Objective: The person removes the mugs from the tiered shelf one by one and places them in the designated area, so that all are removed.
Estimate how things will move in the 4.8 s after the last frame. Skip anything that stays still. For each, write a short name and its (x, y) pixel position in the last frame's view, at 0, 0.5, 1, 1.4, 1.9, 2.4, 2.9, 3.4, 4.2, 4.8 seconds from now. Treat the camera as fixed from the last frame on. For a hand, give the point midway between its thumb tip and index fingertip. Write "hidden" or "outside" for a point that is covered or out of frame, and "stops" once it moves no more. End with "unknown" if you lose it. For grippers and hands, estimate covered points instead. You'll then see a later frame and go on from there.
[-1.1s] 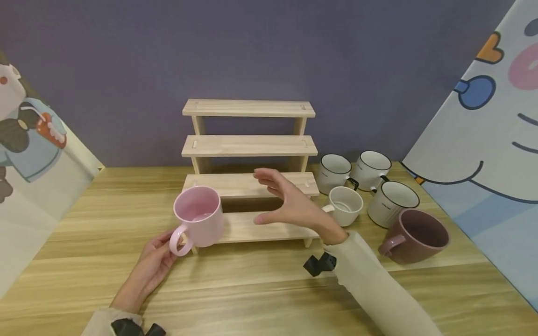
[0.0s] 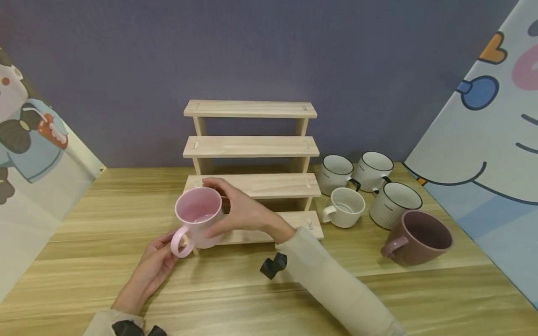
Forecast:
light pink mug: (200, 217) (201, 218) (208, 220) (230, 228) (270, 233) (303, 240) (336, 238) (356, 235) (357, 240) (358, 240)
right hand: (205, 208) (199, 207) (206, 211) (227, 218) (267, 225) (301, 231) (334, 228) (355, 223) (358, 229) (359, 230)

